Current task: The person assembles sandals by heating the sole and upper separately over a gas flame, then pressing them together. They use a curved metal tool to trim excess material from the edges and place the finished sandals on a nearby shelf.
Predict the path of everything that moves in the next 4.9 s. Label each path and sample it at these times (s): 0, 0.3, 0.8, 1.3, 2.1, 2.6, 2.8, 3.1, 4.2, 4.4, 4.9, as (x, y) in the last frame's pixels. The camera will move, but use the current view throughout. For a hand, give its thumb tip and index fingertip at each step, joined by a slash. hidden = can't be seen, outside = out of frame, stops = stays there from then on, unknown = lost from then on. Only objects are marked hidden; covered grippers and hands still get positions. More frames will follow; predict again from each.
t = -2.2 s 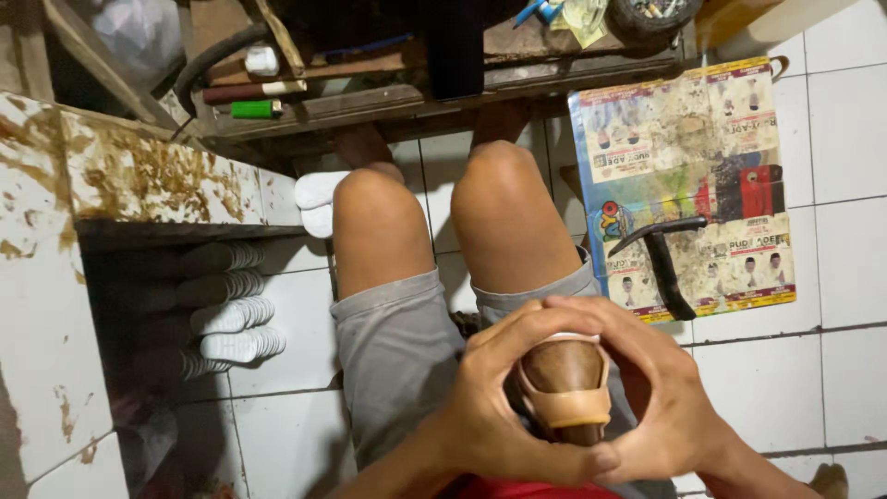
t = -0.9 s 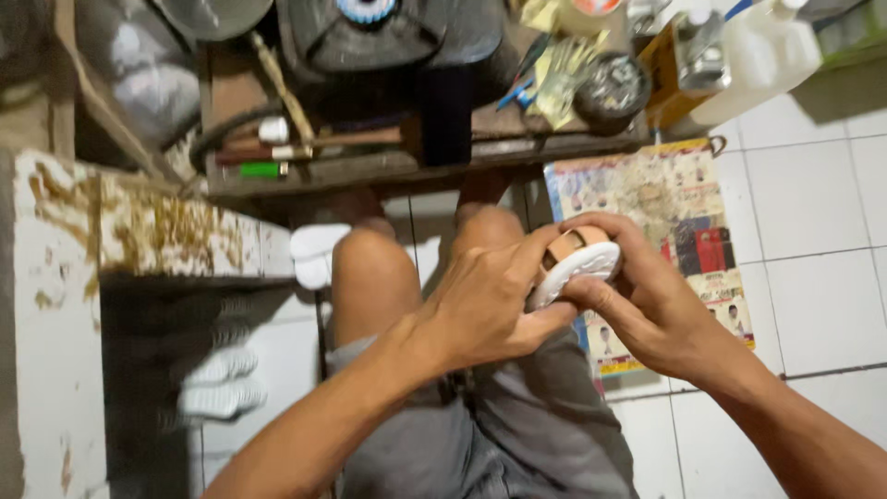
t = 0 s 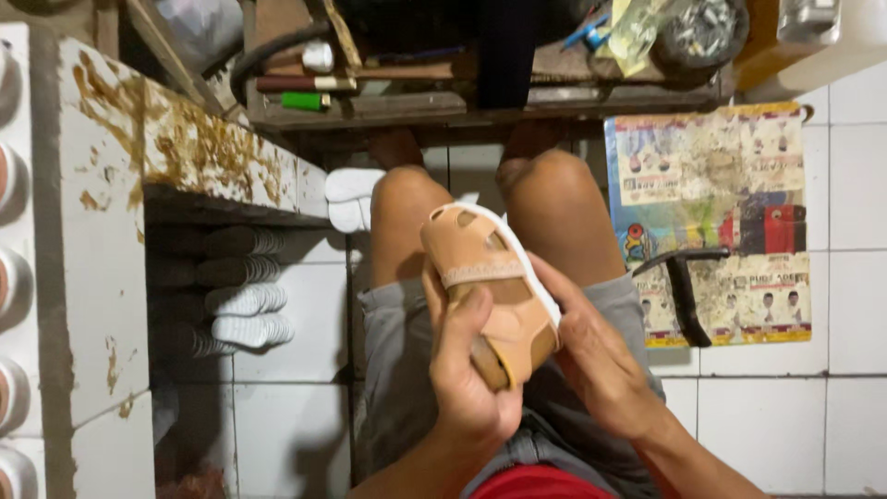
peach sandal with white sole on a last: (491, 291) (496, 301) (544, 333) (549, 336) (562, 360) (599, 389) (602, 391) (599, 393) (604, 392) (685, 277) (756, 285)
left hand: (471, 300)/(451, 237) (495, 316)/(449, 249) (562, 365)/(507, 279) (569, 367)/(491, 301) (549, 377)/(495, 297) (574, 397)/(540, 326) (570, 400)/(534, 323) (571, 400)/(549, 336) (578, 381)/(588, 313) (596, 324)/(579, 243) (544, 298)/(554, 268)
right hand: (576, 311)/(527, 262) (574, 321)/(535, 275) (587, 435)/(578, 314) (589, 433)/(556, 318) (606, 444)/(609, 314) (643, 469)/(647, 342) (649, 472)/(649, 343) (647, 470)/(645, 343) (655, 466)/(668, 346) (760, 313)/(737, 274) (792, 299)/(813, 302)

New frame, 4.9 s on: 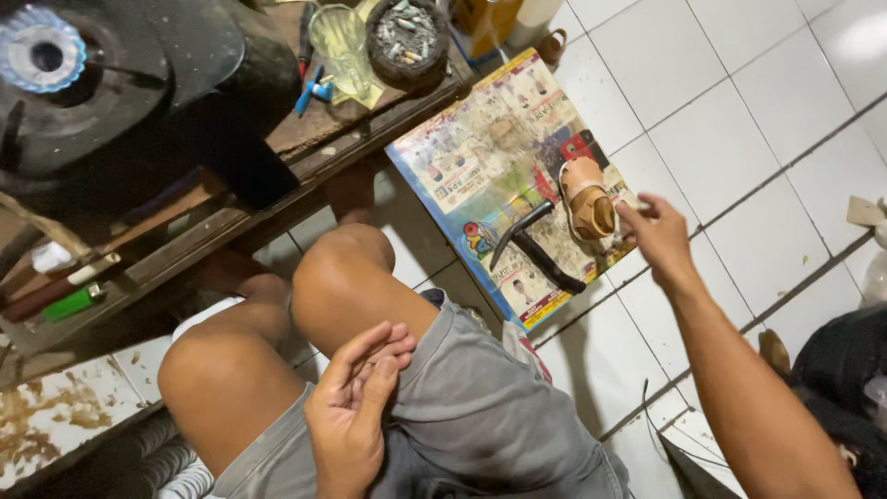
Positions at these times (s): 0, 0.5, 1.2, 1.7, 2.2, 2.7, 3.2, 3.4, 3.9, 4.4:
peach sandal with white sole on a last: (589, 202) (580, 190) (448, 239) (411, 275) (447, 294) outside hidden outside outside outside
left hand: (385, 365)/(384, 327) (395, 358)/(396, 328) (446, 251)/(462, 228) (433, 287)/(398, 256) (464, 364)/(410, 275) outside unknown
right hand: (612, 205)/(632, 195) (595, 196)/(587, 195) (500, 245)/(458, 252) (445, 307)/(429, 261) (466, 307)/(434, 224) (265, 480)/(202, 462) (159, 401)/(147, 392) (141, 390)/(127, 381) outside outside

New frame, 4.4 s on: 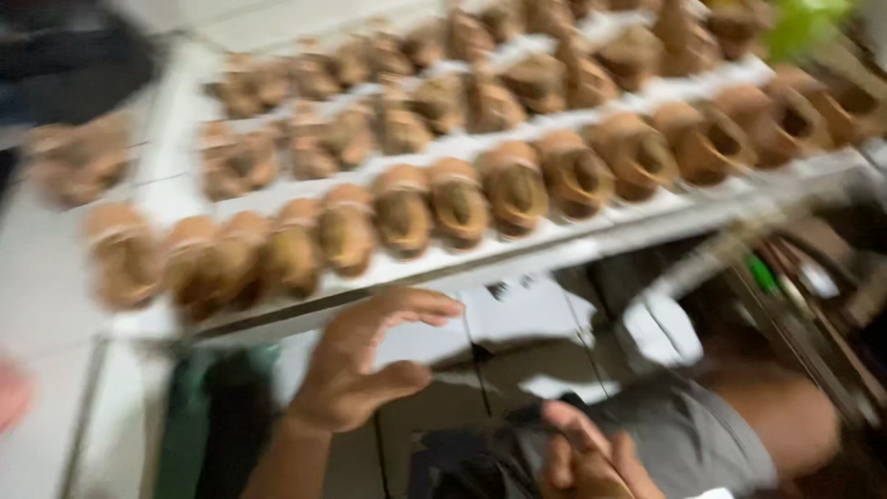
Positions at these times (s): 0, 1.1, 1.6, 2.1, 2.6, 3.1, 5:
white rubber sole: hidden (712, 375) (665, 362) outside outside outside outside
left hand: (424, 373)/(441, 313) (702, 371)/(729, 362) (665, 369)/(682, 338) (872, 302)/outside outside outside outside
right hand: (638, 409)/(558, 386) outside outside outside outside outside unknown

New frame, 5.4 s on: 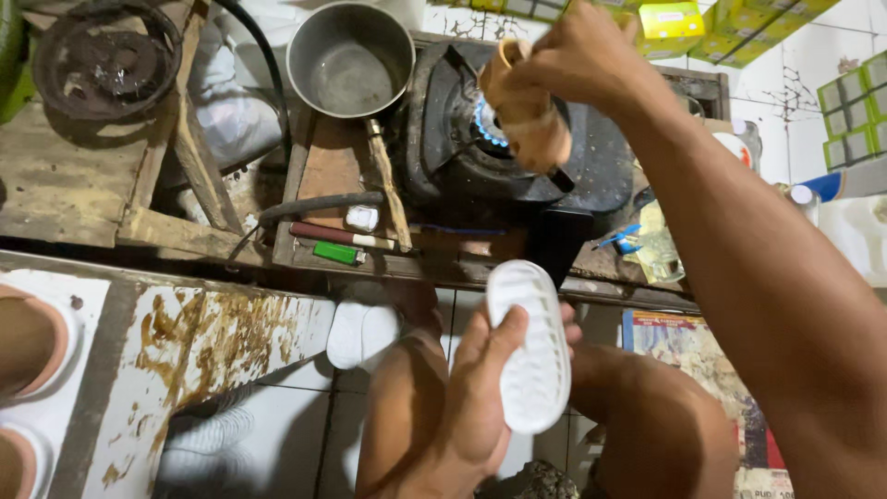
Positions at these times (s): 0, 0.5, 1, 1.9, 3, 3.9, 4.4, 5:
peach sandal upper on a wooden last: (525, 108) (702, 377) (644, 493) outside outside outside outside outside
white rubber sole: (528, 347) (521, 331) (548, 483) (534, 495) outside outside outside outside
left hand: (514, 312)/(535, 289) (476, 302)/(515, 256) (495, 447)/(534, 371) outside/(534, 443) outside outside outside outside
right hand: (518, 64)/(537, 71) (757, 352)/(672, 328) outside/(643, 438) outside/(607, 482) outside outside outside outside

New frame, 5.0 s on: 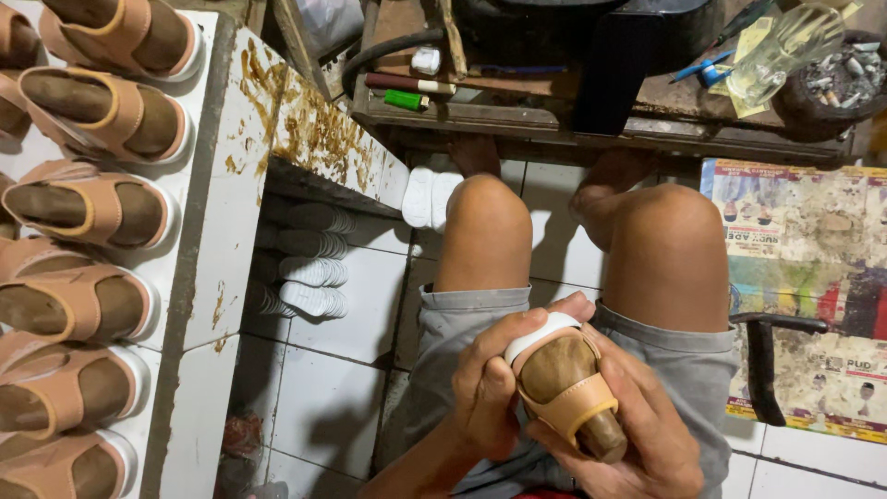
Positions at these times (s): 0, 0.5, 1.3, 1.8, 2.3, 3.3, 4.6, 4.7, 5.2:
peach sandal upper on a wooden last: (567, 390) (579, 382) (615, 391) (671, 448) (614, 478) (592, 470) (615, 218) (614, 218) (590, 345)
white rubber sole: (541, 333) (547, 326) (566, 354) (644, 388) (598, 416) (580, 424) (608, 244) (614, 243) (638, 335)
left hand: (492, 366)/(539, 315) (506, 355)/(552, 309) (518, 373)/(542, 307) (575, 469)/(616, 378) (554, 416)/(600, 406) (566, 463)/(580, 423) (637, 249)/(631, 191) (630, 251)/(622, 200) (569, 323)/(574, 246)
right hand: (525, 426)/(602, 359) (537, 420)/(614, 347) (572, 428)/(638, 350) (699, 479)/(743, 385) (636, 495)/(647, 427) (593, 473)/(645, 405) (644, 264)/(681, 226) (648, 270)/(681, 238) (599, 419)/(608, 344)

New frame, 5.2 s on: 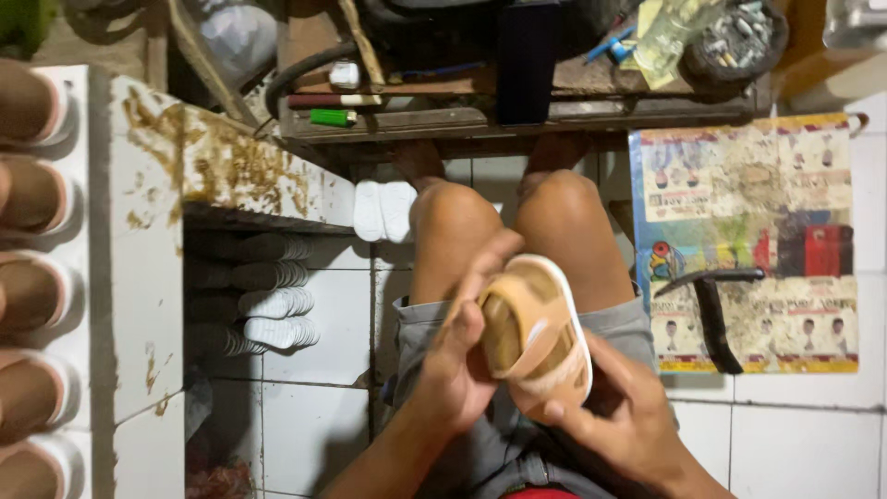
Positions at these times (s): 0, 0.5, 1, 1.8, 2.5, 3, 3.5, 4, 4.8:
peach sandal upper on a wooden last: (532, 337) (535, 383) (538, 385) (617, 396) (527, 340) (523, 341) (522, 338) (527, 337) (573, 461)
white rubber sole: (574, 319) (565, 348) (567, 345) (599, 350) (564, 329) (560, 329) (559, 327) (563, 323) (612, 449)
cobbler's hammer with curved metal head: (711, 305) (711, 305) (711, 305) (706, 296) (689, 325) (671, 338) (691, 386) (698, 420) (717, 430)
left hand: (491, 326)/(500, 243) (511, 365)/(529, 302) (551, 389)/(547, 320) (648, 474)/(601, 307) (505, 321)/(527, 273) (509, 322)/(536, 280) (503, 318)/(528, 272) (490, 293)/(511, 261) (566, 478)/(582, 416)
right hand: (556, 405)/(557, 328) (589, 365)/(580, 312) (589, 371)/(582, 332) (680, 304)/(713, 254) (653, 309)/(615, 297) (615, 354)/(583, 336) (635, 395)/(605, 373) (650, 416)/(611, 385) (702, 410)/(631, 399)

